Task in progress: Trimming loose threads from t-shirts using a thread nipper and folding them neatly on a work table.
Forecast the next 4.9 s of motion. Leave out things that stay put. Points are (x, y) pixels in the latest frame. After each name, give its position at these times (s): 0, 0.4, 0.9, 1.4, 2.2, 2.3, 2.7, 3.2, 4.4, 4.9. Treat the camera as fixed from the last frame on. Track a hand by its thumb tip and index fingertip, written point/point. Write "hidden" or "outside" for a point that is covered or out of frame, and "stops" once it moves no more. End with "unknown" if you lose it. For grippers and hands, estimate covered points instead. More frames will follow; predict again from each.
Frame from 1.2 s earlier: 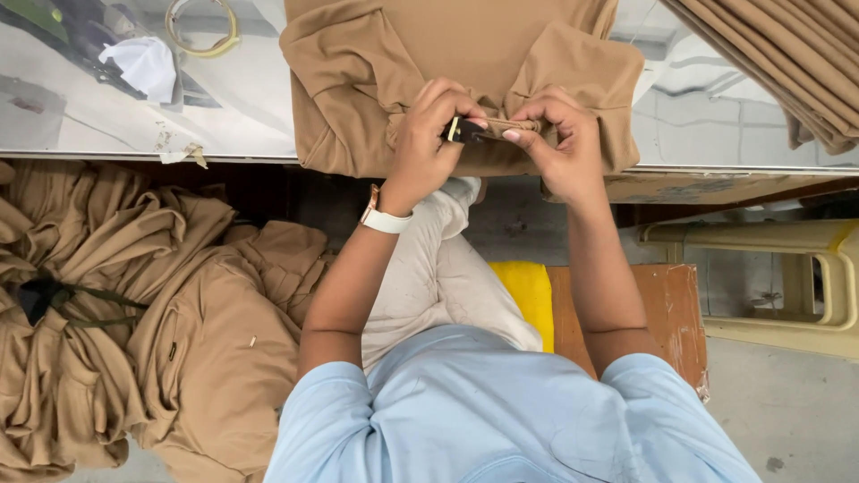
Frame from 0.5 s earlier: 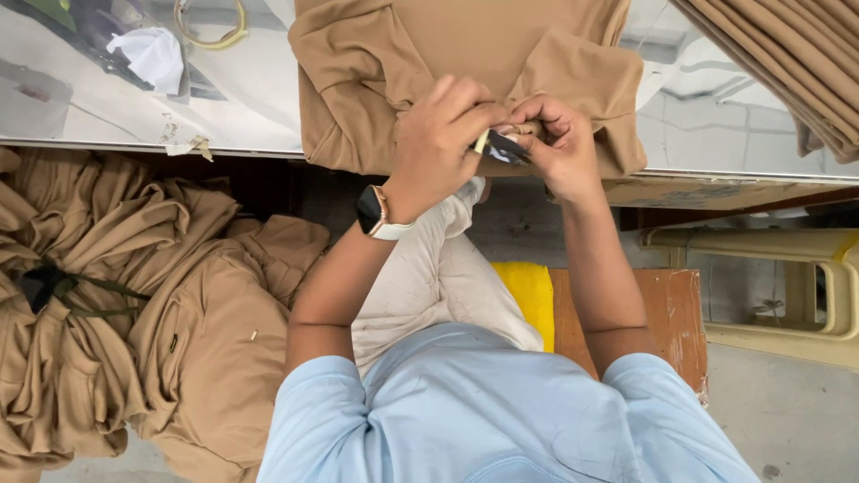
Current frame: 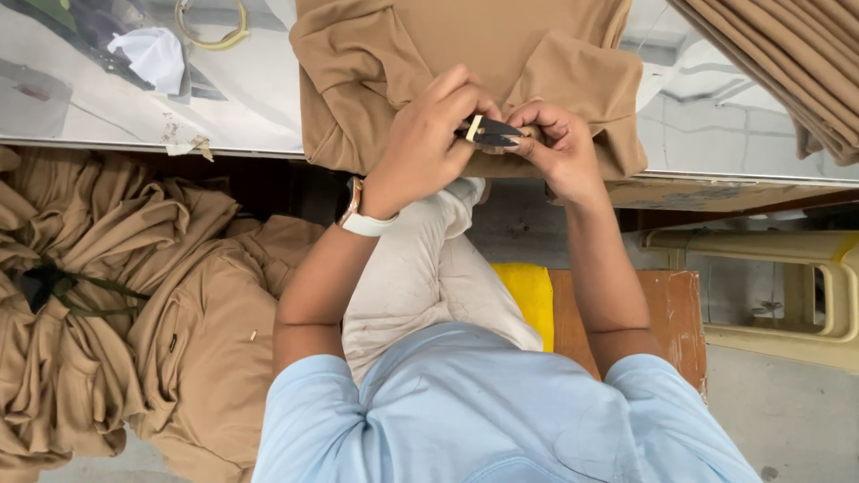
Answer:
left hand: (470, 131)/(489, 122) (472, 126)/(488, 121) (489, 129)/(488, 121) (496, 140)/(471, 128) (495, 134)/(483, 126) (479, 135)/(476, 131) (491, 139)/(481, 121) (481, 139)/(498, 124) (492, 143)/(482, 118) (493, 145)/(477, 119)
right hand: (508, 136)/(509, 130) (503, 140)/(506, 132) (505, 143)/(508, 137) (505, 145)/(506, 138) (503, 141)/(509, 142) (501, 142)/(505, 142) (502, 144)/(507, 142) (495, 146)/(502, 141) stops

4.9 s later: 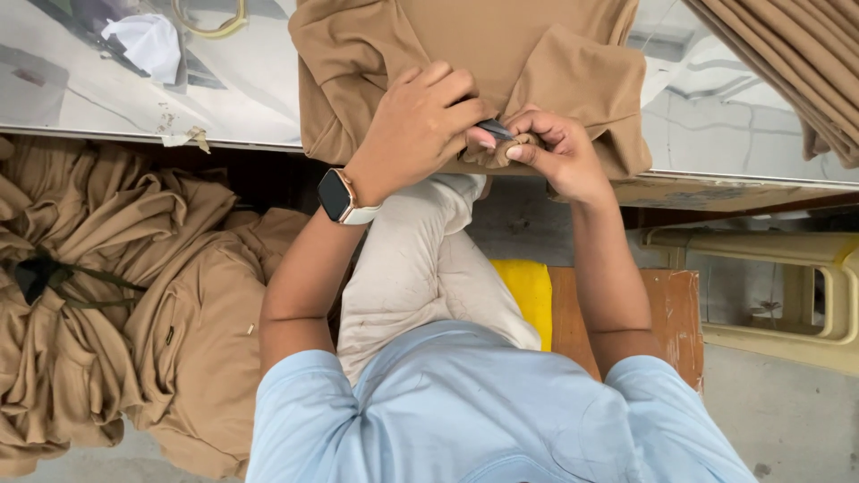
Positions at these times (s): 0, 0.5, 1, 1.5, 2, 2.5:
black thread nipper: (493, 127) (483, 143) (490, 147) (465, 128) (462, 130) (256, 156)
tan t-shirt: (474, 71) (479, 64) (478, 71) (475, 70) (465, 57) (431, 26)
left hand: (498, 143)/(482, 115) (495, 146)/(500, 130) (464, 146)/(493, 138) (472, 130)/(471, 131) (447, 131)/(464, 103) (268, 159)/(252, 150)
right hand: (505, 149)/(502, 141) (507, 144)/(507, 137) (505, 143)/(506, 141) (503, 141)/(506, 140) (494, 111)/(487, 109) (471, 82)/(475, 78)

